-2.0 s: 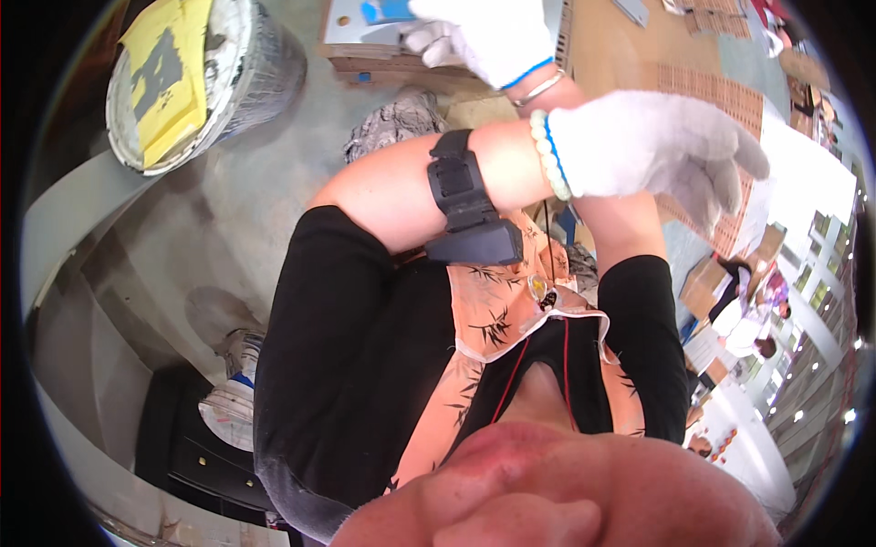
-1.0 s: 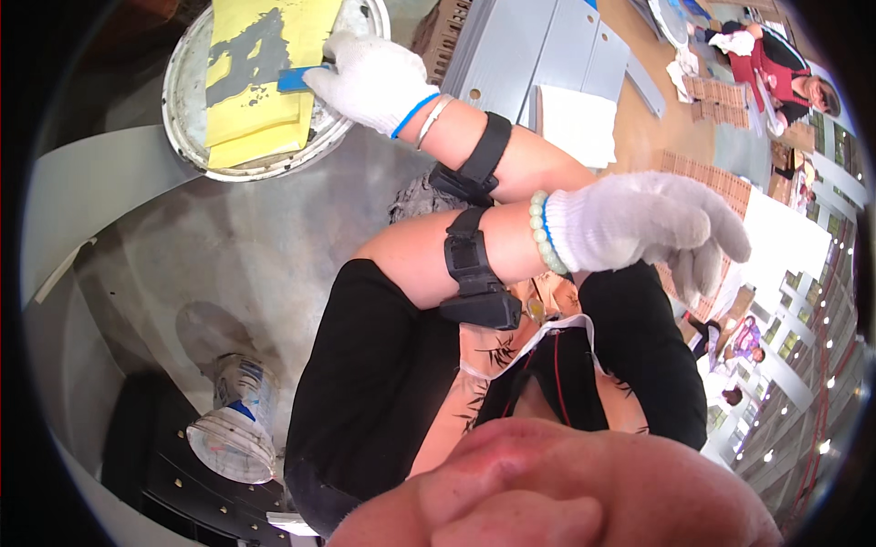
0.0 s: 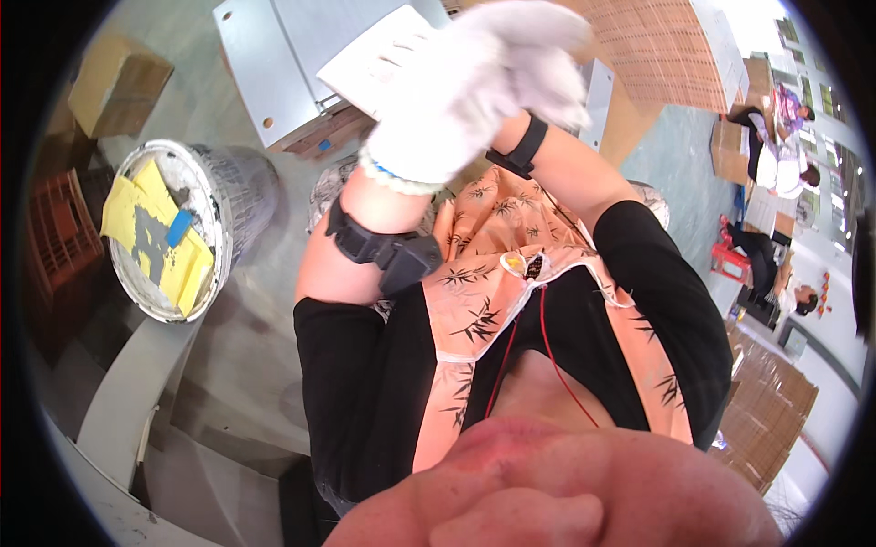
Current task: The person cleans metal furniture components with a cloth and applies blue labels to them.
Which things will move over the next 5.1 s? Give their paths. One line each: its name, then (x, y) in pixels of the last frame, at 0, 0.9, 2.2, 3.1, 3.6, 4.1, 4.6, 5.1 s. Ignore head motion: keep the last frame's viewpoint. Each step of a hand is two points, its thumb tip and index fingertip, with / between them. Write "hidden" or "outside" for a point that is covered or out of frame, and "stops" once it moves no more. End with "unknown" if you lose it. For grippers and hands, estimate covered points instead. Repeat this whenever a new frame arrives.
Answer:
folded white cloth: (376, 62) (528, 147) (535, 137) (564, 143) (552, 149) (584, 110) (568, 119) (579, 177)
gray panel with two holes: hidden (359, 13) (552, 108) (546, 102) (544, 94) (544, 183) (529, 182) (537, 181)
left hand: (422, 17)/(560, 23) (393, 64)/(378, 51) (545, 171)/(533, 149) (534, 18)/(547, 45) outside/(573, 32) (551, 106)/(557, 131) (538, 108)/(542, 125) (550, 113)/(546, 150)
right hand: (402, 70)/(389, 48) (546, 146)/(537, 136) (550, 127)/(529, 126) (558, 149)/(536, 133) (566, 146)/(546, 139) (591, 113)/(601, 98) (566, 123)/(574, 99) (581, 123)/(591, 105)

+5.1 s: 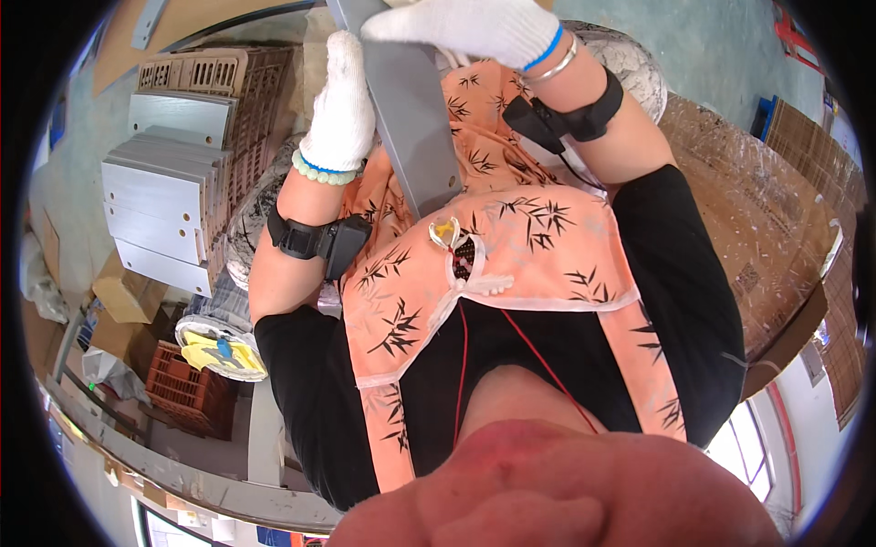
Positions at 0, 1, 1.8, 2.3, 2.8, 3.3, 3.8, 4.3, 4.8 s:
folded white cloth: (452, 56) (494, 33) (493, 39) (488, 50) (481, 56) (447, 67) (408, 156) (362, 53) (379, 29)
gray panel with two holes: (407, 98) (421, 94) (423, 99) (423, 98) (419, 100) (402, 92) (242, 72) (231, 79) (234, 36)
left hand: (328, 43)/(409, 34) (366, 47)/(434, 47) (407, 87)/(416, 65) (385, 65)/(431, 66) (376, 69)/(422, 64) (357, 64)/(406, 54) (115, 101)/(171, 6) (115, 110)/(171, 21) (169, 83)/outside
right hand: (373, 11)/outside outside outside (415, 8)/outside (411, 15)/outside (391, 8)/outside (433, 156)/(417, 155) (365, 77)/(314, 37) (358, 59)/(327, 15)

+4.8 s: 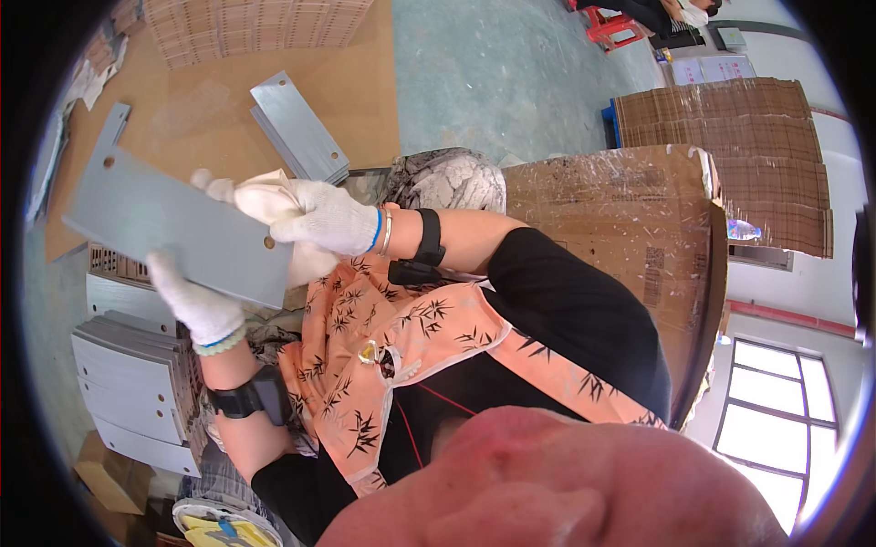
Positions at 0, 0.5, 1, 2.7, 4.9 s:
folded white cloth: (278, 212) (255, 243) (303, 211) (263, 189) hidden
gray panel with two holes: (178, 226) (177, 199) (174, 242) (277, 237) (276, 262)
left hand: (140, 261)/(176, 184) (186, 226)/(212, 191) (136, 240)/(161, 180) (302, 264)/(305, 228) (258, 243)/(293, 222)
right hand: (270, 240)/(239, 206) (277, 265)/(252, 248) (279, 192)/(272, 179) (277, 215)/(263, 194) unknown

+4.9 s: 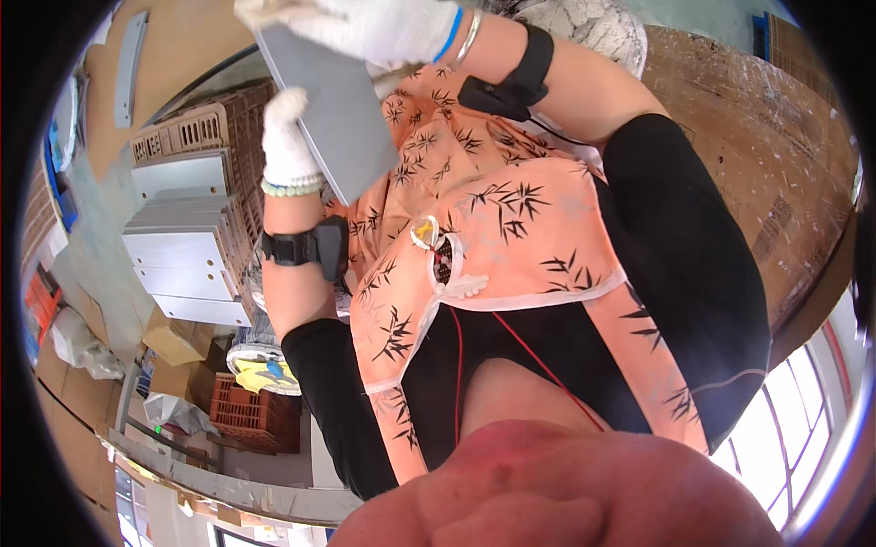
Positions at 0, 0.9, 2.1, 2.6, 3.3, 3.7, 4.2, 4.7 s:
folded white cloth: hidden (349, 74) (417, 2) outside (401, 6) outside outside outside
gray panel with two holes: (328, 103) (181, 110) (338, 70) (313, 64) (322, 66) (330, 71) (339, 69) (334, 62)
left hand: (297, 88)/(356, 50) (152, 141)/(158, 56) (358, 147)/(384, 78) (327, 140)/(370, 61) (349, 140)/(371, 65) (350, 145)/(371, 65) (353, 143)/(377, 64) (347, 141)/(381, 52)

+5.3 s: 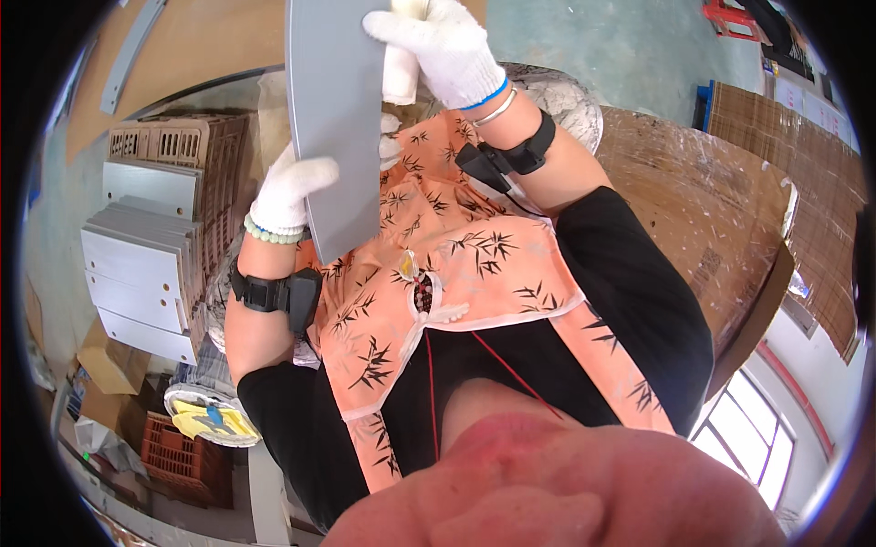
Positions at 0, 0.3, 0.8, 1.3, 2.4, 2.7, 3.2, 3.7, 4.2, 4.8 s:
folded white cloth: (402, 55) (405, 53) (309, 120) (384, 99) (303, 126) (330, 25) (425, 11) (408, 57) (408, 62) (340, 172)
gray panel with two holes: (337, 109) (350, 126) (338, 172) (277, 138) (221, 136) (238, 105) (353, 118) (338, 115) (300, 121) (237, 132)
left hand: (323, 161)/(375, 112) (282, 115)/(382, 96) (296, 108)/(319, 87) (199, 100)/(284, 50) (183, 118)/(237, 79) (217, 96)/(217, 82) (341, 143)/(341, 112) (323, 142)/(326, 101) (263, 94)/(264, 67) (144, 123)/(150, 96)
right hand: (384, 6)/outside outside (326, 151)/(322, 138) (367, 37)/(322, 29) (332, 141)/(326, 134) (319, 56)/(318, 45) outside outside (380, 25)/outside (374, 172)/(349, 169)

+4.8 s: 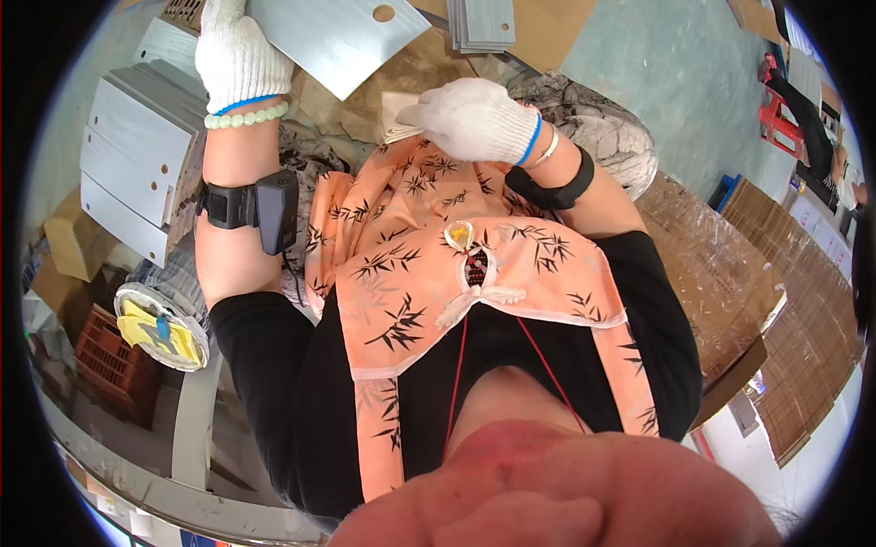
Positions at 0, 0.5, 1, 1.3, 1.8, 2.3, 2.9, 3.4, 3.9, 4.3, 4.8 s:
folded white cloth: (401, 116) (405, 112) (423, 89) (233, 94) (148, 197) (95, 175) stops
gray panel with two holes: (328, 27) (337, 38) (364, 18) outside hidden hidden hidden hidden hidden hidden hidden
right hand: (433, 131)/(410, 118) (433, 122)/(424, 115) (389, 55)/(382, 34) (172, 75)/(166, 66) (104, 217)/(85, 218) (159, 331)/(139, 326) unknown

